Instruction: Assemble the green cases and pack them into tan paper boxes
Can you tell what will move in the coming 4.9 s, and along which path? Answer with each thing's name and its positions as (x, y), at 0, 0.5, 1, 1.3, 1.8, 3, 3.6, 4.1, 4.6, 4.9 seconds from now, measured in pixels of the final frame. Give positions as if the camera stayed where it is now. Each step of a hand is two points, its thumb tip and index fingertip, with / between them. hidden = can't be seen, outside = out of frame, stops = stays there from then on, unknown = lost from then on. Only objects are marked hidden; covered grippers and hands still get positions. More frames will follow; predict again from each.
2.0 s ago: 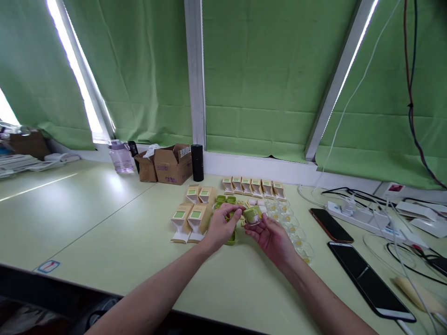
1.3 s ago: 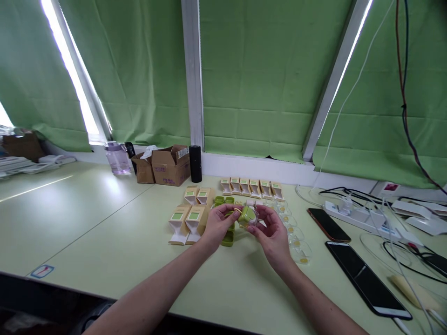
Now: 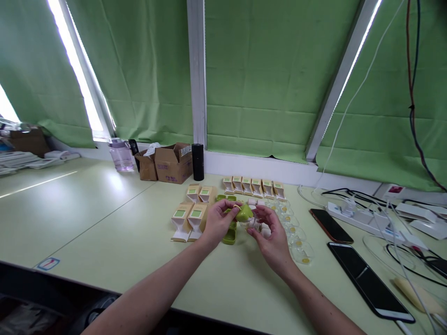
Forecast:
green square case cap: (244, 213) (228, 202) (230, 202) (231, 202) (230, 203) (241, 209) (248, 207) (241, 211) stops
clear plastic case cover: (256, 217) (254, 217) (281, 233) (284, 248) (284, 247) hidden hidden hidden hidden hidden
pale pink case insert: (251, 218) (235, 205) (236, 205) (236, 205) (236, 206) (248, 211) (254, 210) (247, 213) stops
yellow ring clip: (237, 207) (221, 198) (223, 198) (223, 197) (222, 198) (233, 209) (240, 205) hidden hidden hidden
left hand: (242, 207)/(239, 209) (227, 198)/(223, 202) (229, 199)/(224, 202) (230, 199)/(224, 203) (230, 201)/(224, 204) (234, 202)/(230, 213) (232, 200)/(229, 204) (244, 216)/(244, 203) stops
right hand: (248, 227)/(256, 207) (258, 226)/(255, 222) (291, 240)/(287, 240) (293, 255)/(289, 257) (295, 252)/(291, 250) (246, 215)/(245, 205) (252, 209)/(252, 204) (248, 219)/(244, 207) stops

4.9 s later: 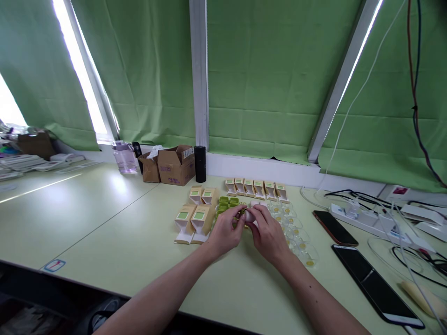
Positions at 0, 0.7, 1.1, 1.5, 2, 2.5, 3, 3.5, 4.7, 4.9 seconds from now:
green square case cap: (244, 213) (243, 213) (245, 212) (246, 211) (246, 211) (243, 208) (239, 205) stops
pale pink case insert: (249, 215) (249, 215) (251, 213) (253, 212) (253, 212) (268, 203) (267, 203) (266, 209) (258, 234) (257, 234)
left hand: (249, 220)/(249, 207) (245, 215)/(249, 209) (248, 220)/(249, 205) (251, 218)/(248, 206) (253, 217)/(248, 205) (244, 210)/(241, 200) (240, 207)/(238, 197) stops
right hand: (252, 221)/(246, 209) (250, 220)/(245, 210) (251, 217)/(249, 207) (250, 213)/(250, 208) (251, 212)/(251, 208) (273, 202)/(267, 204) (271, 203)/(267, 200) (260, 211)/(265, 197) (265, 238)/(258, 237) (264, 238)/(258, 235)

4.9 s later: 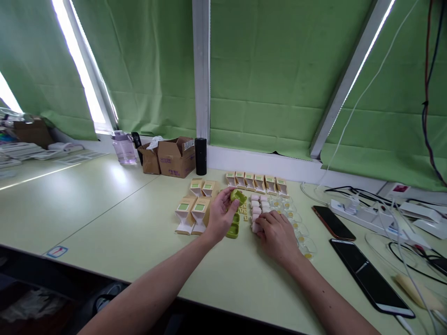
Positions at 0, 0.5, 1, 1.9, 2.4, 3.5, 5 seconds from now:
green square case cap: (239, 197) (242, 201) (250, 209) (255, 211) (256, 213) (254, 212) (253, 208)
left hand: (240, 199)/(237, 189) (245, 210)/(237, 196) (254, 221)/(241, 207) (248, 212)/(245, 202) (247, 213)/(249, 205) (247, 211)/(248, 211) (251, 215)/(250, 199)
right hand: (263, 231)/(257, 228) (257, 220)/(257, 207) (249, 215)/(254, 203) (252, 218)/(258, 204) (252, 219)/(256, 206) (253, 219)/(254, 203) (254, 215)/(257, 196)

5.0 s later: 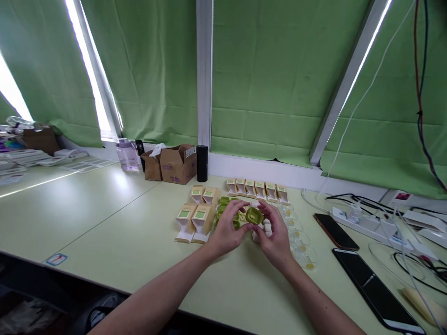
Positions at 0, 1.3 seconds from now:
left hand: (252, 223)/(251, 206) (248, 225)/(257, 216)
right hand: (255, 223)/(258, 203) (261, 222)/(254, 223)

